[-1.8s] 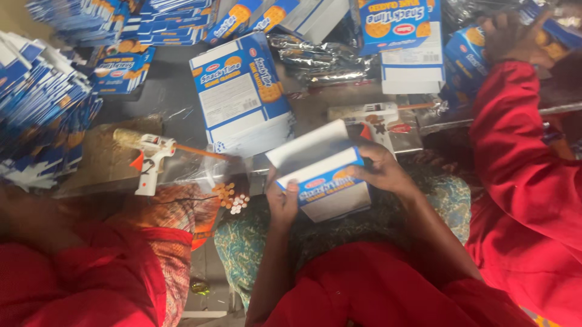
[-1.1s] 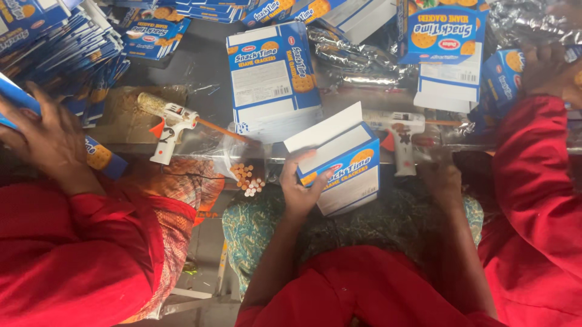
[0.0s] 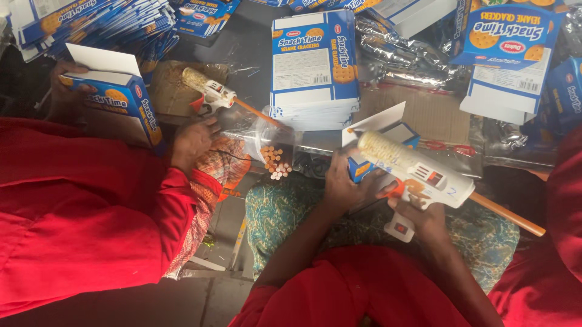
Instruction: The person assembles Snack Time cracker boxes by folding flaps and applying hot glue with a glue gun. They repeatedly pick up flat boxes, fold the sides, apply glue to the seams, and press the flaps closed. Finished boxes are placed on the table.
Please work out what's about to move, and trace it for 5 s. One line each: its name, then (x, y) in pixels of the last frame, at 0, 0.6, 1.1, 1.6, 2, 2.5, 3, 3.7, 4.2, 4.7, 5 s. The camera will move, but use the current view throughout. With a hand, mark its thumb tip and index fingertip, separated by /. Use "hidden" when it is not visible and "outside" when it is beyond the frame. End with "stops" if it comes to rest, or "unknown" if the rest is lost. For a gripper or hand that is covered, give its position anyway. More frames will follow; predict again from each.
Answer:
white hot glue gun with orange glue stick: (420, 175) (447, 168) (437, 136) (457, 126) stops
blue Snack Time cracker box: (380, 159) (378, 165) (381, 169) (386, 170) outside hidden hidden hidden hidden hidden hidden
blue Snack Time cracker box: (314, 62) (314, 62) (314, 62) (314, 62) (314, 62) (314, 62) (314, 62) (314, 62) (314, 62) (321, 55) (328, 59)
left hand: (379, 171)/(359, 149) (378, 170)/(359, 147) (370, 168)/(360, 150) (370, 167)/(356, 155) (318, 150)/(307, 139) (173, 80)/(194, 89) (114, 73)/(151, 49) (123, 95)/(125, 84) (130, 94)/(135, 82) (280, 77)/(273, 50) (299, 134)/(315, 93)
right hand: (392, 203)/(395, 184) (417, 194)/(425, 179) (423, 144)/(430, 150) (406, 164)/(402, 149) (539, 115)/(538, 107) (461, 116)/(454, 111) (392, 115)/(387, 108) (314, 121)/(317, 91) (322, 121)/(326, 87) (329, 107)/(331, 86) (355, 101)/(351, 90)

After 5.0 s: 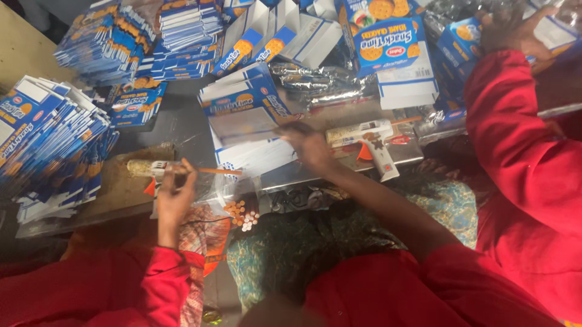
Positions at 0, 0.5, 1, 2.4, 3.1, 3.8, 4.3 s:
white hot glue gun with orange glue stick: (367, 136) (367, 136) (367, 136) (367, 136) (362, 176) (393, 143) (371, 142)
blue Snack Time cracker box: (249, 114) (285, 139) (305, 175) (328, 191) (316, 183) (321, 185) (325, 192)
left hand: (233, 197)/(239, 153) (282, 182)/(276, 167) (285, 173)/(262, 162) (328, 194)/(304, 176) (330, 190)/(303, 175) (331, 192)/(304, 175) (323, 193)/(309, 187)
right hand: (286, 139)/(279, 132) (336, 175)/(345, 132) (345, 194)/(340, 177) (380, 150)/(368, 150) (361, 204)/(358, 183) (381, 172)/(381, 154) (371, 155)/(371, 129)

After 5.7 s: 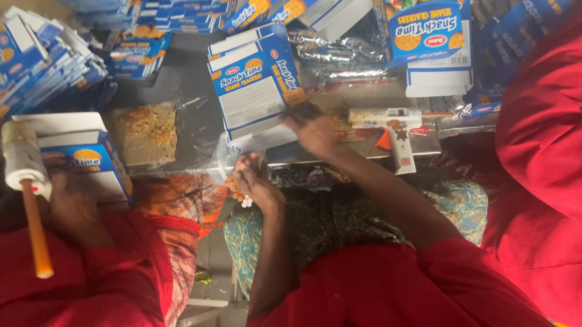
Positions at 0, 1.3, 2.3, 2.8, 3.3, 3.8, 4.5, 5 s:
white hot glue gun with orange glue stick: (393, 123) (393, 123) (393, 125) (393, 161) (404, 152) (412, 130) (379, 133) (379, 133)
blue Snack Time cracker box: (257, 88) (336, 182) (337, 175) (333, 172) (337, 173) (338, 170) (345, 175) (457, 28)
left hand: (240, 165)/(243, 157) (311, 174)/(309, 159) (340, 177)/(316, 156) (340, 174)/(316, 158) (343, 176)/(317, 158) (342, 175)/(315, 157) (331, 172)/(325, 162) (265, 170)/(254, 159)
right hand: (292, 126)/(285, 119) (362, 163)/(356, 151) (395, 139)/(386, 125) (383, 190)/(379, 169) (383, 177)/(385, 158) (397, 152)/(401, 133) (366, 155)/(357, 140) (452, 70)/(441, 58)

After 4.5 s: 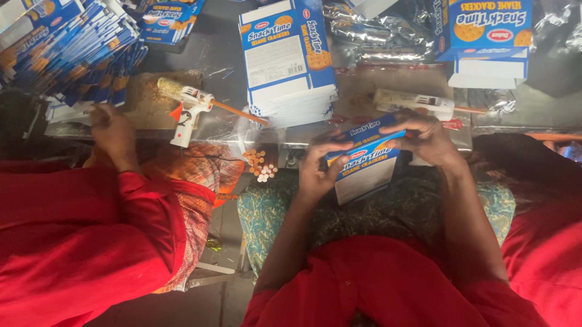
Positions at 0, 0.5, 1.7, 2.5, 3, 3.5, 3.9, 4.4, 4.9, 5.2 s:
white hot glue gun with orange glue stick: (420, 105) (420, 105) (420, 105) (420, 105) (420, 105) (413, 122) (432, 124) (394, 162) (406, 163) (436, 127)
blue Snack Time cracker box: (366, 159) (514, 20) hidden hidden hidden hidden hidden hidden hidden hidden
blue Snack Time cracker box: (286, 53) (286, 53) (349, 86) (351, 158) (369, 168) (347, 159) (354, 155) (353, 150) (355, 150) (357, 156)
left hand: (349, 156)/(345, 144) (284, 143)/(274, 131) (309, 158)/(303, 137) (321, 150)/(289, 126) (361, 171)/(351, 150) (347, 155)/(325, 141) (354, 159)/(328, 139) (359, 164)/(335, 145) (362, 167)/(337, 145) (359, 163)/(335, 142)
right hand: (388, 144)/(381, 126) (496, 67)/(486, 53) (377, 111)/(387, 83) (379, 154)/(384, 126) (404, 138)/(410, 130) (425, 144)/(416, 135) (429, 165)/(422, 130) (382, 192)/(385, 170) (395, 193)/(402, 169) (420, 149)/(430, 125)

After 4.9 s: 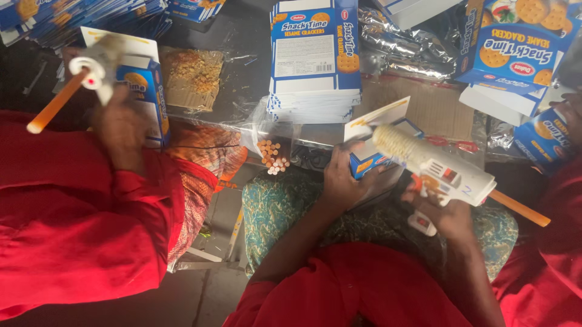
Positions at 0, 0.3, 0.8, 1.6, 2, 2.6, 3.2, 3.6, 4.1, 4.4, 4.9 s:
white hot glue gun with orange glue stick: (436, 169) (466, 138) (434, 121) stops
blue Snack Time cracker box: (315, 51) (315, 51) (315, 51) (315, 51) (315, 51) (315, 51) (315, 51) (315, 51) (329, 68) (322, 75) (327, 117)
left hand: (381, 169)/(360, 144) (379, 164)/(357, 140) (363, 161)/(339, 146) (311, 138)/(304, 125) (300, 132)/(301, 124) (287, 134)/(296, 125) (290, 133)/(300, 125) (291, 132)/(301, 123) (280, 132)/(301, 122) (285, 127)/(307, 116) (294, 130)/(316, 120)
right hand: (408, 199)/(418, 176) (437, 160)/(449, 138) (437, 140)/(450, 108) (490, 68)/(474, 64) (328, 102)/(332, 86) (329, 100)/(332, 81) (330, 102)/(333, 82) (313, 98)/(323, 61) (366, 111)/(361, 99) (361, 122)/(350, 110) (361, 164)/(356, 156)

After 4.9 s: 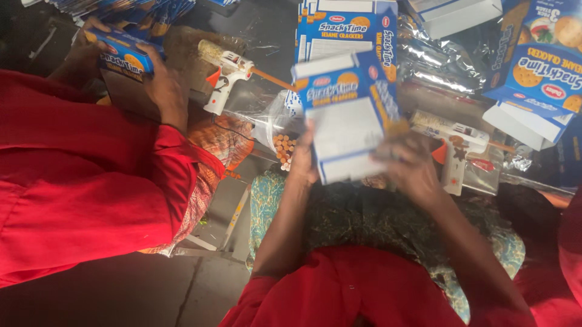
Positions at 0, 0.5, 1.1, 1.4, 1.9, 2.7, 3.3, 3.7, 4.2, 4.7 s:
white hot glue gun with orange glue stick: (455, 136) (455, 136) (455, 136) (455, 136) (455, 140) (433, 179) (460, 177) (461, 148) (468, 135) (468, 135)
blue Snack Time cracker box: (350, 116) (372, 131) (400, 174) (413, 175) (402, 163) (400, 152) (397, 155) (400, 164) (403, 166) outside
left hand: (311, 128)/(332, 121) (360, 146)/(357, 138) (377, 158)/(380, 151) (400, 182)/(393, 159) (393, 168)/(375, 142) (397, 173)/(374, 149) (398, 172)/(376, 147) (387, 169)/(372, 150) (388, 164)/(378, 148) (363, 108)/(357, 79)
right hand: (375, 167)/(371, 159) (381, 169)/(397, 145) (435, 157)/(427, 155) (450, 160)/(457, 152) (463, 158)/(451, 148) (404, 206)/(414, 185) (427, 203)/(441, 186) (446, 148)/(449, 157) (425, 161)/(422, 142) (567, 139)/(550, 128)

